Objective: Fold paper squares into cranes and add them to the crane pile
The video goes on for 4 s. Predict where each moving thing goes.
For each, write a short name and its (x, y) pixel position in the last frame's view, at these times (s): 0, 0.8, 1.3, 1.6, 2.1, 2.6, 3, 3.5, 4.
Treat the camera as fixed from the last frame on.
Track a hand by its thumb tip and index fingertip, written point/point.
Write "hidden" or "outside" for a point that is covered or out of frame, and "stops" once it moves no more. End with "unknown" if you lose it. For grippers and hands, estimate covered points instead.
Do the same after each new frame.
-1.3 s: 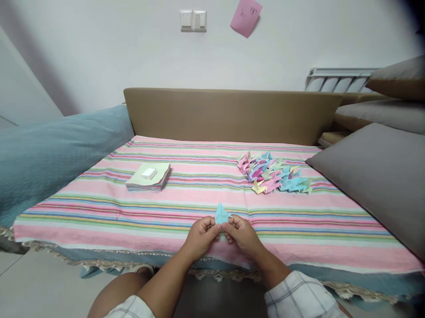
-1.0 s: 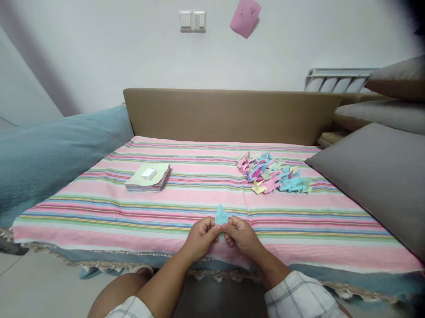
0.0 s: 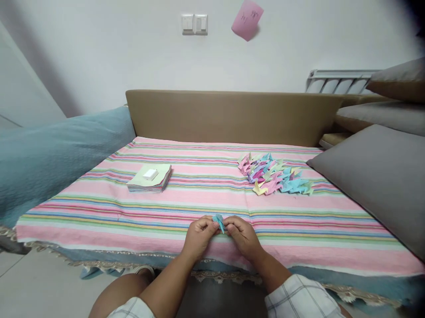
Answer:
left hand: (219, 222)/(218, 233) (222, 228)/(222, 234) (221, 227)/(221, 234) (221, 227)/(220, 235) (222, 223)/(218, 221) (220, 221)/(222, 223) (222, 221)/(222, 230) (223, 220)/(226, 228) (224, 223)/(227, 237)
right hand: (227, 225)/(222, 227) (227, 223)/(229, 236) (228, 219)/(227, 235) (227, 219)/(225, 230) (226, 223)/(222, 226) (227, 219)/(225, 225) (225, 221)/(225, 230) stops

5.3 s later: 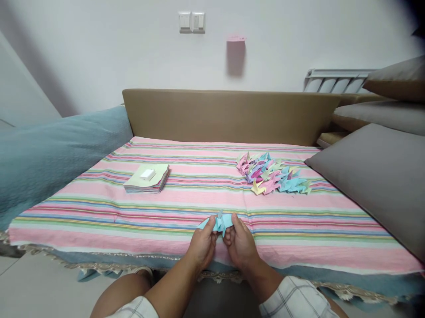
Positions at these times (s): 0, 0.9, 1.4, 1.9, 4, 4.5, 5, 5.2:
light blue paper crane: (221, 223) (225, 220) (225, 218) (223, 215) (278, 158) hidden hidden hidden
left hand: (216, 215)/(224, 219) (212, 214)/(216, 217) stops
right hand: (233, 214)/(228, 222) (239, 209)/(239, 217) (240, 209)/(239, 215) (243, 211)/(242, 212) (282, 154)/(283, 155) (279, 155)/(281, 158) unknown

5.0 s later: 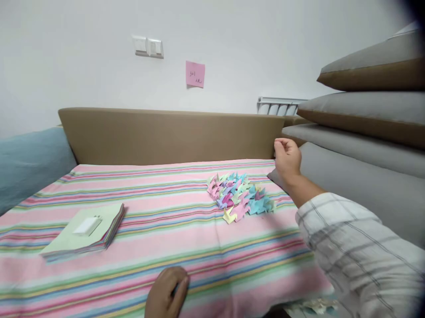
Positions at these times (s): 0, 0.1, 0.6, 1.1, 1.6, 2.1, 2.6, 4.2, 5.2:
light green paper square: (86, 228) (86, 228) (86, 228) (86, 228) (99, 224) (97, 220) (95, 223) hidden (190, 269)
left hand: (186, 280)/(186, 287) (187, 279)/(186, 288) (162, 298)/(164, 299) (90, 240)/(92, 237) (100, 242)/(97, 240) (97, 225)/(85, 234) (90, 229)/(84, 236) unknown

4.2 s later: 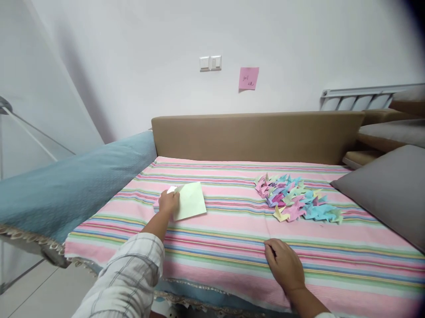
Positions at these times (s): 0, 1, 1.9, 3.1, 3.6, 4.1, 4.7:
right hand: (267, 246)/(264, 246) (268, 254)/(259, 243) (264, 240)/(268, 247) (258, 262)/(256, 246) (260, 265)/(257, 249) (260, 264)/(257, 249) (260, 257)/(257, 246)

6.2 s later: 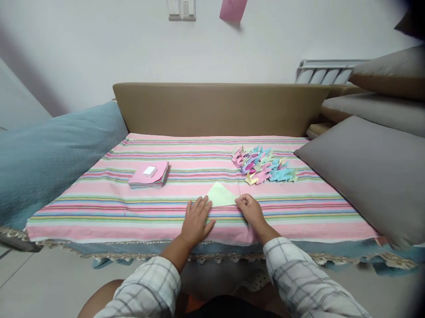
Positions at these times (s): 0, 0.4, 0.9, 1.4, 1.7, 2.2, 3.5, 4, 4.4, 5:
light green paper square: (220, 196) (215, 194) (211, 203) (210, 200) (210, 201) (209, 202) stops
left hand: (213, 219)/(213, 202) (207, 209)/(208, 198) (205, 211)/(209, 205) (207, 207)/(205, 210) (206, 207)/(203, 212) (206, 207)/(205, 200) (204, 202)/(206, 201) (204, 209)/(205, 202) (204, 213)/(205, 202) (203, 213)/(205, 202)
right hand: (236, 199)/(237, 201) (224, 211)/(222, 206) (222, 214)/(219, 202) (223, 204)/(223, 205) (222, 204)/(224, 207) (221, 203)/(224, 207) (220, 203)/(225, 209) (221, 203)/(225, 208) (222, 204)/(225, 207) (228, 207)/(223, 204)

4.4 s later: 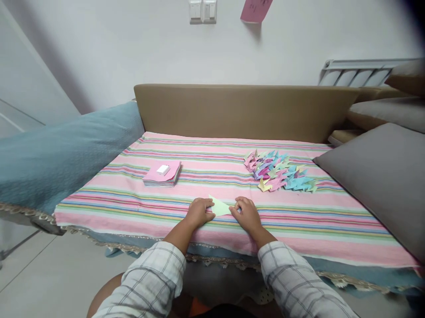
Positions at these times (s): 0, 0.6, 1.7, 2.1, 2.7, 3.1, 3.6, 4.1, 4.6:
left hand: (213, 215)/(215, 204) (213, 215)/(214, 204) (213, 215)/(215, 204) (213, 215)/(214, 204) (214, 210)/(214, 204) (215, 212)/(214, 202) (215, 212)/(210, 194) (214, 211)/(210, 198) (214, 211)/(212, 199)
right hand: (232, 208)/(236, 211) (239, 212)/(234, 208) (232, 216)/(231, 213) (238, 214)/(240, 210) (219, 222)/(218, 214) stops

